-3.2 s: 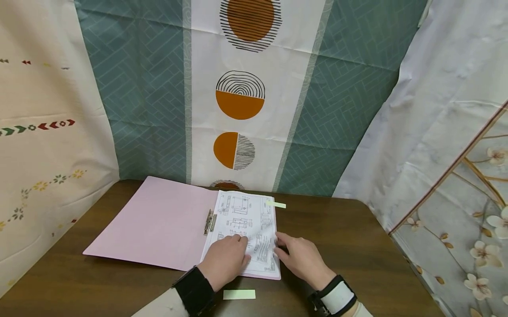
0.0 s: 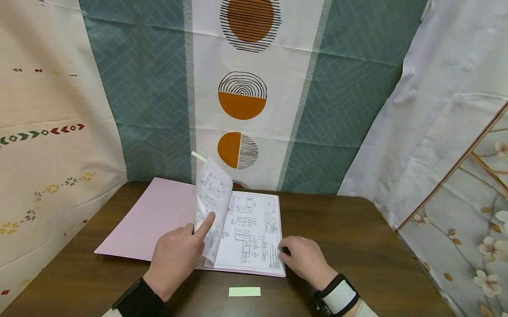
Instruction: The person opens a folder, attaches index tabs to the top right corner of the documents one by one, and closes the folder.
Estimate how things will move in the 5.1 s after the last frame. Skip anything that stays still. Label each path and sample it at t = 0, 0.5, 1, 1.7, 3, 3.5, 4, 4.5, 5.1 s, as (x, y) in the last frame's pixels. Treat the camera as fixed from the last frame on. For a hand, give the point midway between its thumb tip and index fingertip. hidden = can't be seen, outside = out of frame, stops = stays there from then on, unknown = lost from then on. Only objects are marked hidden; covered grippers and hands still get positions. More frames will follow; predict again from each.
technical drawing sheet with a green tab: (213, 204) (199, 218) (194, 218) (190, 219) stops
left hand: (205, 230) (189, 240) (187, 246) (221, 238) (222, 237) (233, 250) (238, 282) (238, 294) (237, 293)

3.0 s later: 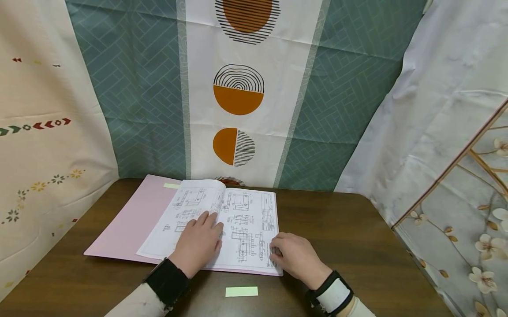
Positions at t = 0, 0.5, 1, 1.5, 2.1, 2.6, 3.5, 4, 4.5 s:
pad of pale green index tabs: (241, 291) (241, 291) (241, 291) (241, 291) (241, 291) (243, 291) (243, 287) (242, 285) (245, 278)
left hand: (218, 236) (230, 250) (235, 282) (235, 295) (234, 294) (235, 292) (234, 289) (235, 288) (236, 280)

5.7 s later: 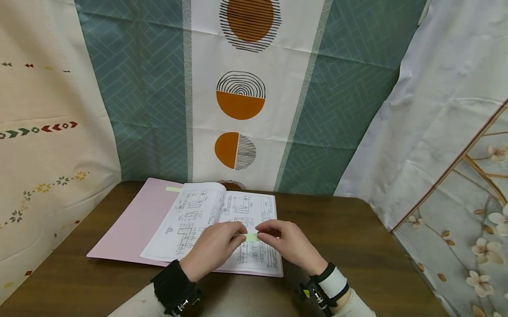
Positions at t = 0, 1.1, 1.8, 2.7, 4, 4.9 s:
pad of pale green index tabs: (249, 238) (249, 234) (249, 235) (251, 237) (252, 243) (239, 246)
left hand: (244, 240) (247, 239) (248, 240) (248, 241) (250, 246) (236, 250)
right hand: (254, 235) (256, 235) (256, 236) (255, 234) (257, 231) (264, 227)

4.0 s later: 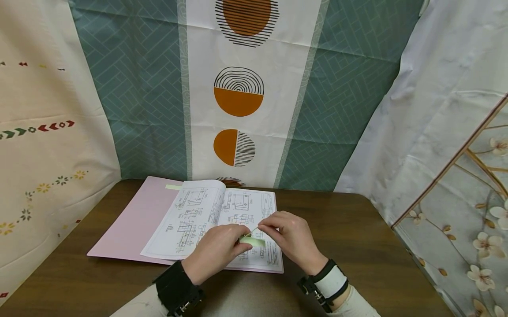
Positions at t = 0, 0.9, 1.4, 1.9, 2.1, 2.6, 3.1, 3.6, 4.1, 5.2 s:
pad of pale green index tabs: (251, 241) (238, 244) (243, 272) (243, 287) (243, 289) (243, 291) stops
single pale green index tab: (253, 231) (257, 222) (257, 221) (257, 222) (256, 222) (256, 223) (255, 223) (257, 223) (260, 223) (265, 221)
left hand: (248, 244) (235, 248) (240, 275) (239, 290) (238, 294) (236, 297) (238, 295) (239, 252) (232, 244) (228, 246)
right hand: (256, 230) (262, 225) (263, 224) (263, 224) (262, 225) (262, 226) (261, 226) (262, 225) (265, 225) (267, 223)

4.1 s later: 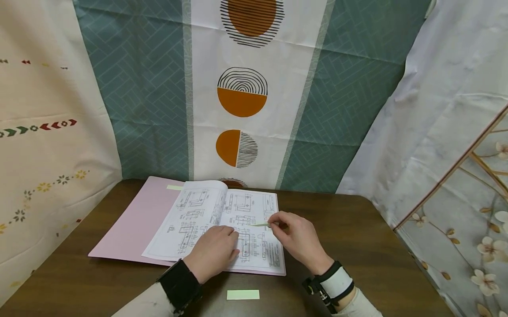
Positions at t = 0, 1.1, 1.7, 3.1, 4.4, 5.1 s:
single pale green index tab: (263, 225) (268, 223) (277, 217) (278, 198) stops
right hand: (267, 227) (270, 225) (276, 219) (280, 199) stops

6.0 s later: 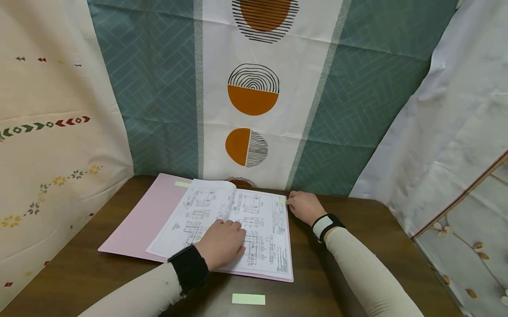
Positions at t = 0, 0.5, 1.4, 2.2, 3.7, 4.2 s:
left hand: (240, 244) (269, 224) (282, 216) (282, 217) (274, 214) (270, 235)

